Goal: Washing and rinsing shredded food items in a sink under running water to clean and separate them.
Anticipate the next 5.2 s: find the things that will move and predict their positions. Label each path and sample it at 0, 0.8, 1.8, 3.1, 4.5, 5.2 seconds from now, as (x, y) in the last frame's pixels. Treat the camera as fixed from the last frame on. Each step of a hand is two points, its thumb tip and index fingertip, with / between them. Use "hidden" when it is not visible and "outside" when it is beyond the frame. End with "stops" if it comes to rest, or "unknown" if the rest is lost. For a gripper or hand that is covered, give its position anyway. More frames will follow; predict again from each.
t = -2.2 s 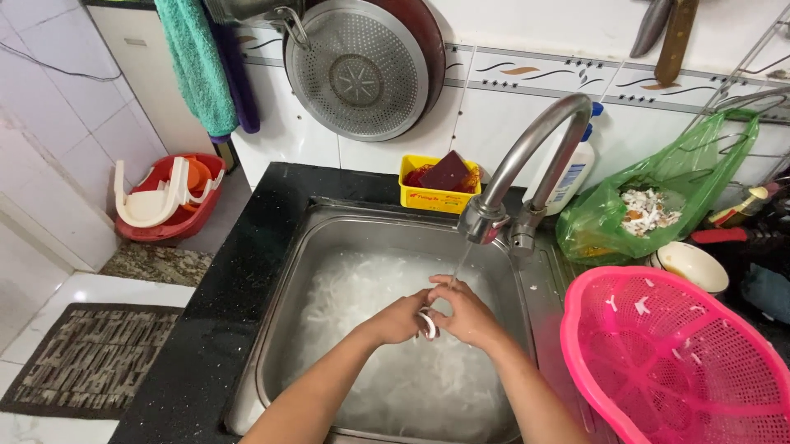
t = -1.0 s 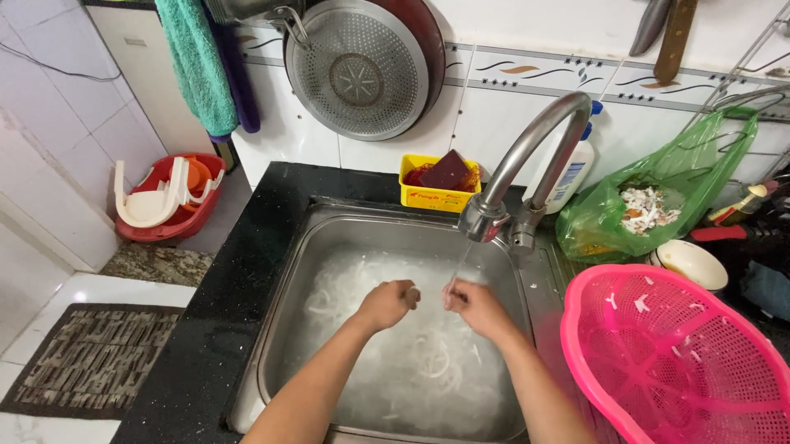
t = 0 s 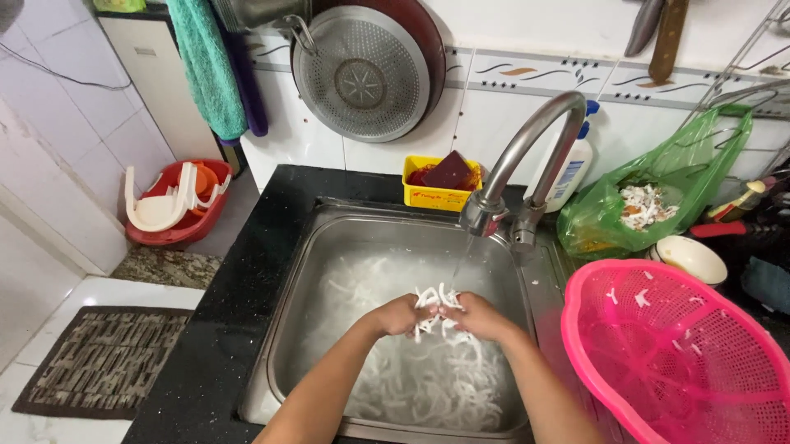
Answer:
bunch of white shredded food strips: (436, 308) (434, 296) (422, 286) (424, 335) (445, 282) (439, 280)
left hand: (435, 311)/(426, 327) (434, 298)/(434, 306) (434, 302)/(436, 280) (411, 350)/(412, 346) (443, 298)/(438, 310) (424, 296)/(422, 302)
right hand: (441, 311)/(451, 323) (452, 293)/(446, 288) (433, 302)/(429, 289) (431, 345)/(426, 350) (445, 281)/(443, 275) (442, 284)/(440, 290)

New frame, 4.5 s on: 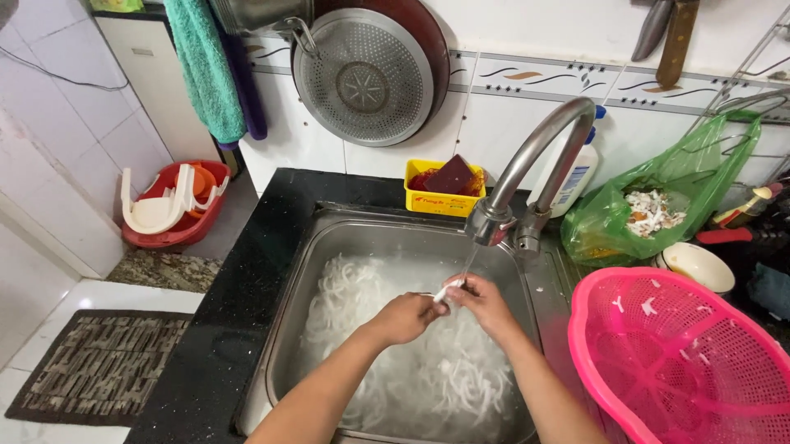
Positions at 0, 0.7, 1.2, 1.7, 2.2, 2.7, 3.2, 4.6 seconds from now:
bunch of white shredded food strips: (447, 291) (441, 289) (447, 285) (448, 285) (445, 285) (443, 290) (428, 305) (438, 294)
left hand: (445, 308)/(440, 319) (425, 304)/(423, 311) (437, 293)/(432, 298) (441, 293)/(434, 298) (439, 292)/(437, 296) (437, 296)/(437, 297) (434, 291)/(441, 291) (431, 304)/(430, 306)
right hand: (447, 290)/(444, 283) (444, 292)/(442, 299) (457, 276)/(454, 286) (458, 274)/(455, 284) (455, 276)/(452, 287) (452, 280)/(448, 292) (427, 297)/(424, 305) (441, 292)/(444, 309)

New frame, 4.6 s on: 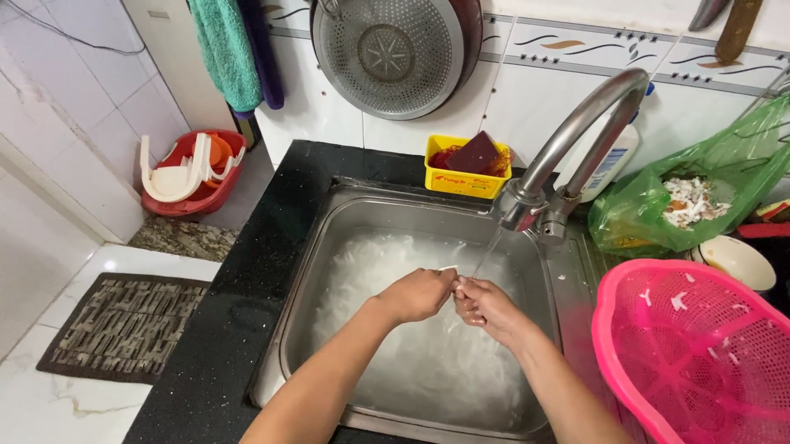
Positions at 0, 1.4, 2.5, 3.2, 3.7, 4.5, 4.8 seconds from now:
bunch of white shredded food strips: (454, 279) (455, 275) (471, 275) (430, 324) (442, 319) (433, 314) (432, 309)
left hand: (447, 289)/(446, 291) (450, 274)/(451, 286) (467, 278)/(474, 294) (413, 349)/(424, 305) (431, 322)/(431, 317) (409, 311)/(414, 274) (411, 299)/(415, 276)
right hand: (458, 277)/(459, 294) (461, 264)/(455, 285) (470, 278)/(464, 275) (427, 365)/(442, 318) (441, 330)/(433, 309) (491, 276)/(507, 256) (546, 227)/(567, 223)

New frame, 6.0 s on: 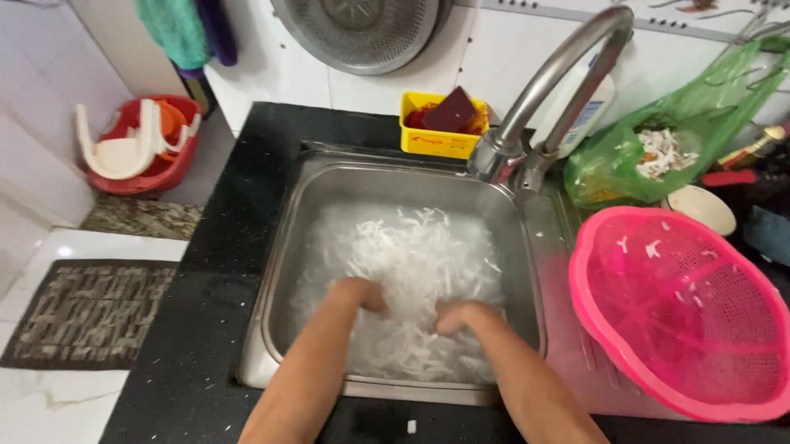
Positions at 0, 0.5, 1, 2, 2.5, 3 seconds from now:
bunch of white shredded food strips: (411, 302) (438, 351) (447, 307) (446, 272) (456, 281) (462, 277)
left hand: (393, 309)/(380, 287) (406, 361)/(406, 352) (396, 317)/(404, 304) (420, 271)/(423, 271) (432, 282)/(438, 281) (437, 281)/(440, 281)
right hand: (425, 324)/(439, 314) (443, 364)/(433, 359) (461, 307)/(427, 287) (455, 286)/(442, 271) (450, 294)/(445, 269) (459, 275)/(463, 280)

